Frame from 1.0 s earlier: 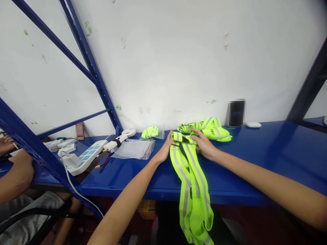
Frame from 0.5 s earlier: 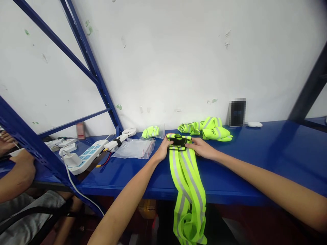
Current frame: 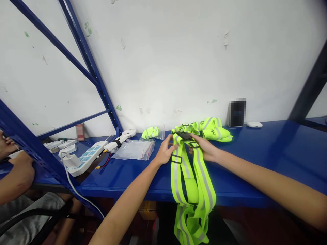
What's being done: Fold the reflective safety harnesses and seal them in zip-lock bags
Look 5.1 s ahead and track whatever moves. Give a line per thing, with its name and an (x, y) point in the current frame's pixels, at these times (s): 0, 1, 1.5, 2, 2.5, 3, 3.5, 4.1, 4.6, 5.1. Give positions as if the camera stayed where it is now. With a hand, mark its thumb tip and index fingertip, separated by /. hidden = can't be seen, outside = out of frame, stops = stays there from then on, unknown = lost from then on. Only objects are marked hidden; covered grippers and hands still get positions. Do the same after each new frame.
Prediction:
left hand: (179, 144)/(179, 140) (183, 132)/(184, 131) (185, 139)/(183, 137) (187, 142)/(187, 138) (187, 141)/(186, 140) (187, 141)/(187, 137) (185, 141)/(185, 136) (181, 136)/(183, 132) (187, 141)/(185, 135) (185, 138)/(186, 137)
right hand: (189, 135)/(188, 140) (189, 134)/(187, 130) (187, 139)/(187, 138) unknown

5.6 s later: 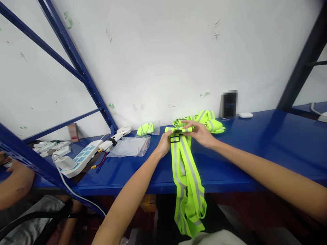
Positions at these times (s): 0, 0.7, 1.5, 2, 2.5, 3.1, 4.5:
neon yellow reflective harness: (188, 176) (190, 175) (189, 175) (187, 175) (193, 175) (190, 171) (174, 154)
left hand: (173, 129)/(179, 129) (178, 135)/(172, 123) (178, 136)/(173, 126) (177, 134)/(173, 125) (176, 134)/(175, 126) (177, 140)/(173, 125) (171, 130)/(170, 124)
right hand: (184, 133)/(184, 130) (185, 133)/(182, 121) (184, 133)/(183, 127) (185, 134)/(181, 124) (186, 134)/(182, 127) (187, 136)/(181, 124) (184, 137)/(179, 128)

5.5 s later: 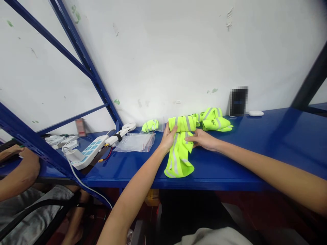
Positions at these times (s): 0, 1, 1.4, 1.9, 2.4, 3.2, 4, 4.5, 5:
neon yellow reflective harness: (180, 143) (184, 142) (182, 139) (188, 127) (189, 126) (188, 137) (182, 141) (181, 140) (185, 142)
left hand: (177, 126)/(175, 119) (178, 131)/(178, 126) (176, 132)/(177, 129) (184, 132)/(181, 125) (190, 140)/(177, 119) (186, 134)/(183, 126) (174, 126)/(179, 130) (173, 125)/(177, 124) (179, 128)/(181, 127)
right hand: (184, 139)/(181, 133) (187, 136)/(186, 123) (190, 127)/(186, 123) (192, 129)/(193, 115) (194, 129)/(194, 120) (195, 135)/(186, 127) (184, 151)/(177, 128) (183, 147)/(175, 129) (185, 149)/(181, 135)

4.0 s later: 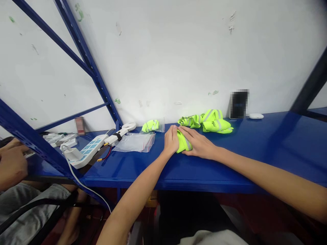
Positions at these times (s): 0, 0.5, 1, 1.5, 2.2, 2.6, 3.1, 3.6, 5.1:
neon yellow reflective harness: (183, 142) (181, 141) (185, 143) (184, 145) (190, 128) (187, 136) (190, 137) (193, 135) (192, 136)
clear zip-lock bag: hidden hidden hidden (139, 141) (165, 138) (165, 135) (169, 133) stops
left hand: (175, 126)/(180, 130) (174, 126)/(178, 125) (180, 129)/(181, 128) (143, 136)/(140, 140) (181, 137)/(179, 143) (182, 132)/(182, 134) (191, 150)/(193, 129) (184, 140)/(189, 124) (188, 142)/(189, 126)
right hand: (185, 152)/(178, 128) (183, 148)/(176, 130) (186, 150)/(182, 136) (186, 154)/(180, 137) (188, 138)/(190, 122) (188, 145)/(186, 131) (190, 148)/(184, 132) (191, 136)/(187, 124) (190, 130)/(189, 127)

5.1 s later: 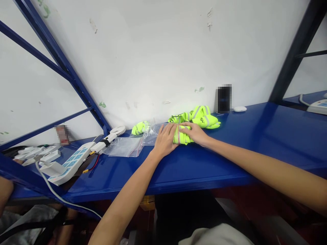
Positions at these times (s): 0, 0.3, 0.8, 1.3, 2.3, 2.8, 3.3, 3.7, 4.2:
neon yellow reflective harness: (182, 135) (180, 134) (176, 137) (171, 134) (165, 138) (158, 138) (159, 138) (177, 159) (180, 156)
clear zip-lock bag: (159, 135) (160, 135) (163, 138) (163, 138) (163, 139) (161, 139) (163, 138) (176, 158) (178, 157)
left hand: (179, 142)/(178, 125) (180, 142)/(179, 124) (182, 143)/(180, 127) (177, 133)/(176, 124) (176, 135)/(178, 128) (177, 136)/(178, 127) (181, 137)/(182, 125) (171, 124)/(173, 125) (175, 138)/(176, 131)
right hand: (179, 129)/(179, 127) (179, 129)/(182, 126) (177, 134)/(181, 132) (179, 132)/(175, 125) (181, 140)/(173, 137) (177, 146)/(172, 143) (175, 144)/(174, 143) (178, 134)/(176, 137) (179, 134)/(189, 138)

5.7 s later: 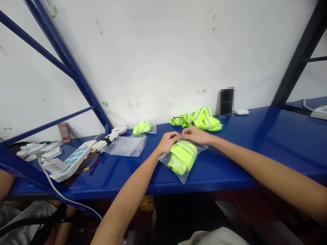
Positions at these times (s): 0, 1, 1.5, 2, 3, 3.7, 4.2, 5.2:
neon yellow reflective harness: (182, 157) (184, 160) (167, 134) (161, 123) stops
clear zip-lock bag: (182, 159) (184, 159) (168, 132) (161, 123) stops
neon yellow reflective harness: (181, 120) (181, 120) (181, 120) (181, 120) (177, 132) (182, 145) (181, 149) (183, 153)
left hand: (181, 137)/(180, 141) (184, 138)/(182, 142) (172, 127)/(176, 132) (168, 131)/(170, 126) (166, 129)/(169, 128) (176, 146)/(172, 124) (176, 142)/(177, 128) (172, 139)/(167, 123)
right hand: (180, 137)/(183, 140) (207, 148)/(215, 157) (184, 112)/(184, 112) (169, 117)/(167, 122) (173, 126)/(169, 122) (181, 129)/(180, 125) (183, 124)/(179, 130) (179, 128)/(177, 127)

